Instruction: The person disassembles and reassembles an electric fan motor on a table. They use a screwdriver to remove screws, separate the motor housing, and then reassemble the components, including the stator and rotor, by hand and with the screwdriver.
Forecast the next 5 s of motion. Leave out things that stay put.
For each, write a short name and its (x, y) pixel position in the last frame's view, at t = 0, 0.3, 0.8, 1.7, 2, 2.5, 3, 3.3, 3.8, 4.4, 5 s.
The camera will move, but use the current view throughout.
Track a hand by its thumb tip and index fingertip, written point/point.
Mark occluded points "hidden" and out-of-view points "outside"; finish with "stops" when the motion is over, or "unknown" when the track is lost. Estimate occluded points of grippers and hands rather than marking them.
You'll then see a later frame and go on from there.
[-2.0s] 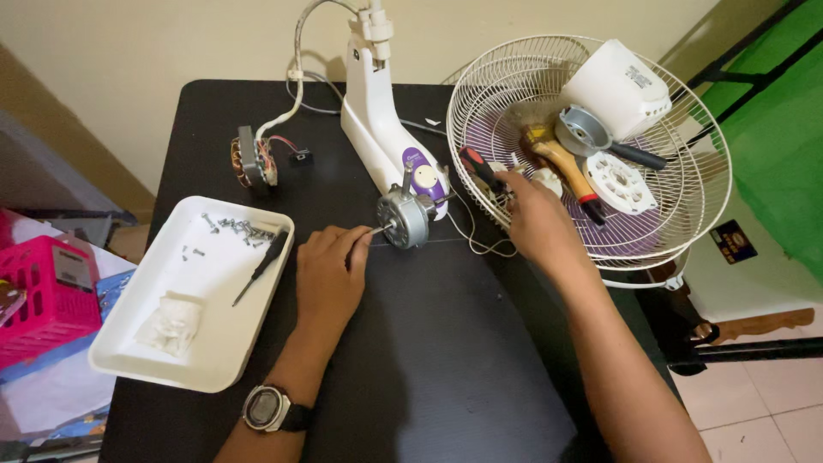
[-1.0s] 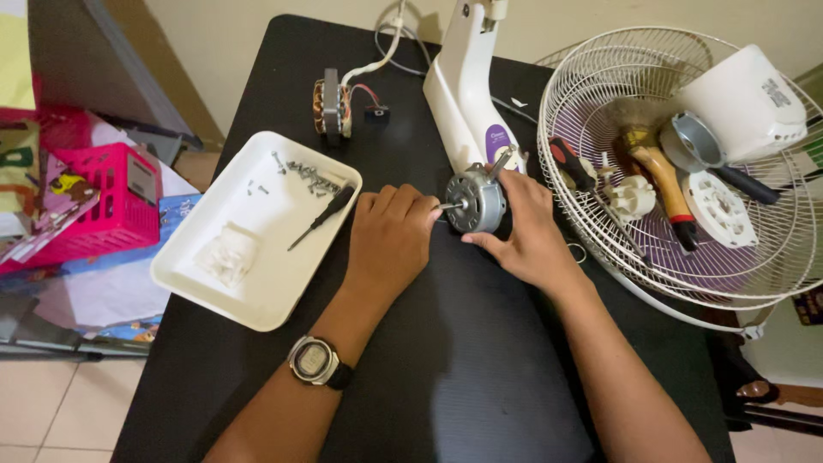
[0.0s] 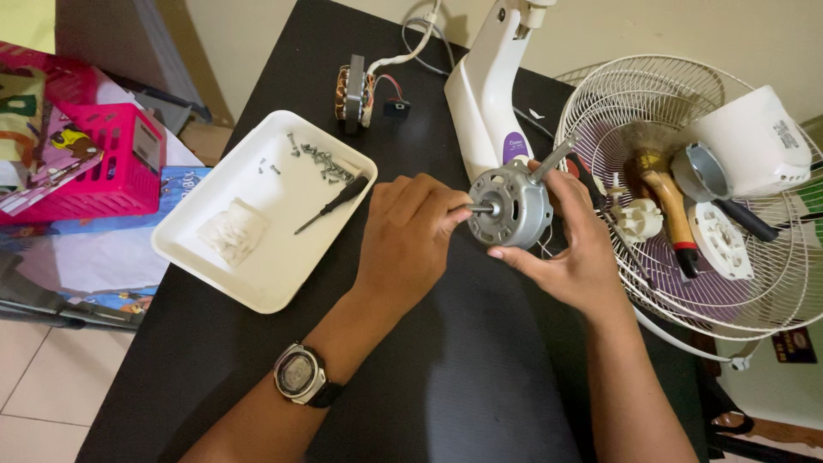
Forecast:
grey metal motor housing with rotor shaft: (509, 207) (511, 208) (510, 209) (498, 212) (487, 217) (482, 214) stops
left hand: (472, 210)/(463, 201) (473, 211)/(465, 203) (473, 214)/(465, 202) (463, 213)/(464, 207) (459, 213)/(459, 208) (454, 208)/(458, 203) (457, 203)/(450, 203) (457, 198)/(446, 203) (461, 199)/(452, 203) (463, 205)/(466, 197) (462, 205)/(465, 197)
right hand: (492, 260)/(539, 164) (493, 260)/(539, 165) (492, 262)/(534, 167) (480, 264)/(524, 173) (471, 264)/(512, 181) (460, 255)/(520, 192) (464, 250)/(485, 193) (463, 254)/(478, 201) stops

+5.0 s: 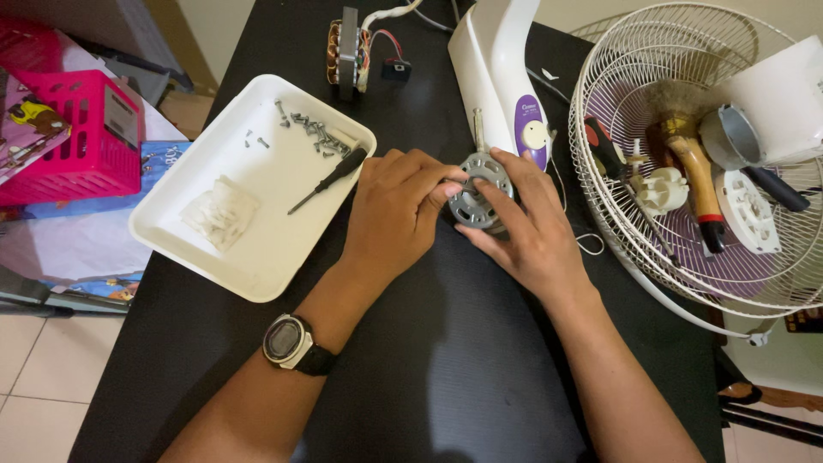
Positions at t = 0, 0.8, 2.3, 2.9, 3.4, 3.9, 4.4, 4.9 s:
red and black handled screwdriver: (619, 174) (619, 174) (626, 174) (541, 199) (498, 207) (516, 207) (487, 223) (485, 221)
left hand: (458, 183)/(461, 174) (454, 182)/(463, 174) (453, 184)/(456, 175) (449, 189)/(443, 183) stops
right hand: (462, 232)/(481, 181) (463, 232)/(478, 182) (631, 196)/(641, 178) (568, 242)/(563, 197) (514, 259)/(516, 201) (515, 272)/(532, 203) (505, 287)/(500, 215) (501, 288)/(500, 213)

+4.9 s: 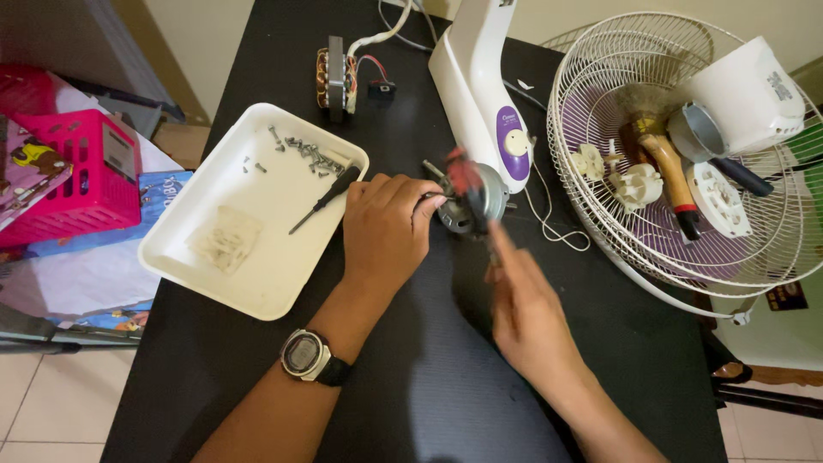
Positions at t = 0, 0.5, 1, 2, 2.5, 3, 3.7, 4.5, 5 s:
red and black handled screwdriver: (481, 225) (495, 213) (482, 224) (488, 215) (489, 218) (604, 158) (594, 169) stops
left hand: (442, 195)/(436, 191) (440, 195)/(435, 195) (440, 194)/(434, 193) (440, 197)/(436, 196) (442, 199)/(437, 195) (447, 208)/(445, 189) (449, 206)/(450, 188) (474, 236)/(455, 168) (464, 232)/(451, 171)
right hand: (501, 287)/(494, 217) (513, 284)/(513, 213) (505, 279)/(496, 218) (506, 283)/(504, 218) (512, 279)/(503, 221) (627, 196)/(630, 152) (522, 224)/(529, 171) (491, 227)/(508, 179) (535, 213)/(531, 170)

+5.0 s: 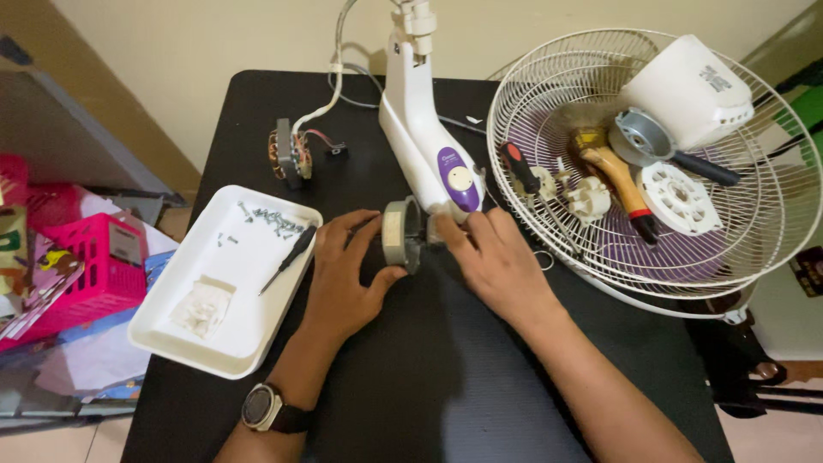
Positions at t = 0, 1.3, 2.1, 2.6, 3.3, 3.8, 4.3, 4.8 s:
grey metal motor housing with rotor shaft: (405, 234) (410, 236) (421, 243) (423, 241) (448, 232) (434, 239) stops
left hand: (404, 270)/(381, 219) (416, 280)/(392, 221) (423, 293)/(410, 193) (431, 293)/(412, 192) (428, 247)/(450, 196) (434, 283)/(432, 192) stops
right hand: (463, 243)/(440, 208) (449, 250)/(437, 215) (457, 250)/(441, 219) (470, 255)/(449, 216) (464, 256)/(470, 204) (473, 257)/(456, 213) (458, 263)/(462, 210) (464, 261)/(458, 212)

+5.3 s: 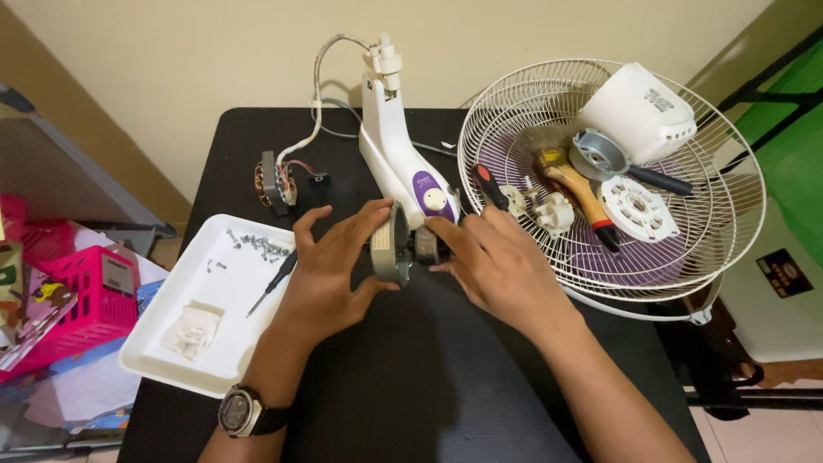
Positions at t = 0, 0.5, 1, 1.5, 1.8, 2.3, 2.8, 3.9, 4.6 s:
left hand: (396, 290)/(383, 209) (392, 283)/(395, 222) (390, 275)/(389, 217) (388, 276)/(383, 218) (389, 276)/(384, 218) (400, 284)/(391, 217) (402, 284)/(397, 221) (399, 283)/(395, 218) (397, 286)/(373, 202)
right hand: (444, 265)/(434, 218) (421, 278)/(425, 224) (432, 269)/(432, 227) (451, 248)/(446, 232) (447, 246)/(440, 236) (426, 270)/(424, 219) (427, 271)/(430, 224) (423, 270)/(423, 219) (415, 262)/(418, 216)

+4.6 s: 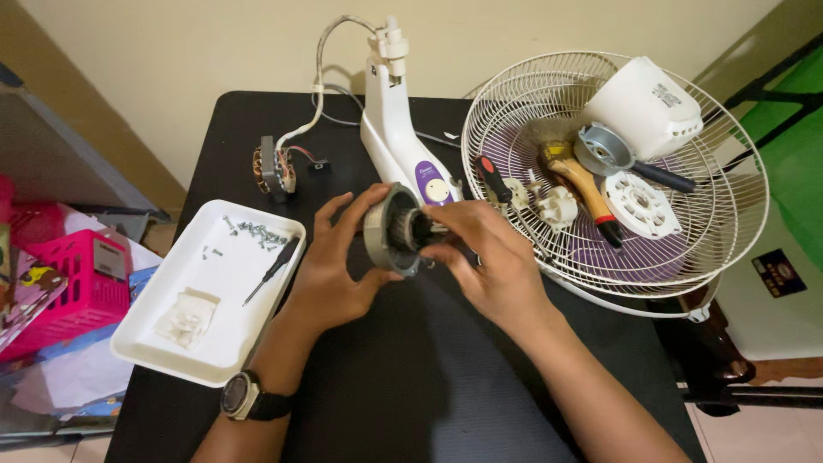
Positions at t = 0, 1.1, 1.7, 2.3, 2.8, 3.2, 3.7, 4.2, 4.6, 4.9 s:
grey metal motor housing with rotor shaft: (395, 229) (397, 232) (400, 232) (399, 232) (416, 233) (407, 237) (407, 234) (391, 234) stops
left hand: (402, 278)/(381, 192) (404, 278)/(384, 197) (405, 277)/(390, 200) (403, 277)/(391, 198) (390, 248)/(409, 212) (391, 279)/(399, 203) (391, 278)/(401, 206) (403, 285)/(382, 193) stops
right hand: (423, 255)/(429, 208) (425, 257)/(430, 217) (427, 255)/(430, 216) (430, 253)/(431, 218) (438, 238)/(436, 225) (430, 252)/(427, 221) (434, 243)/(434, 222) (450, 238)/(438, 212) (446, 241)/(442, 223) (459, 242)/(446, 223)

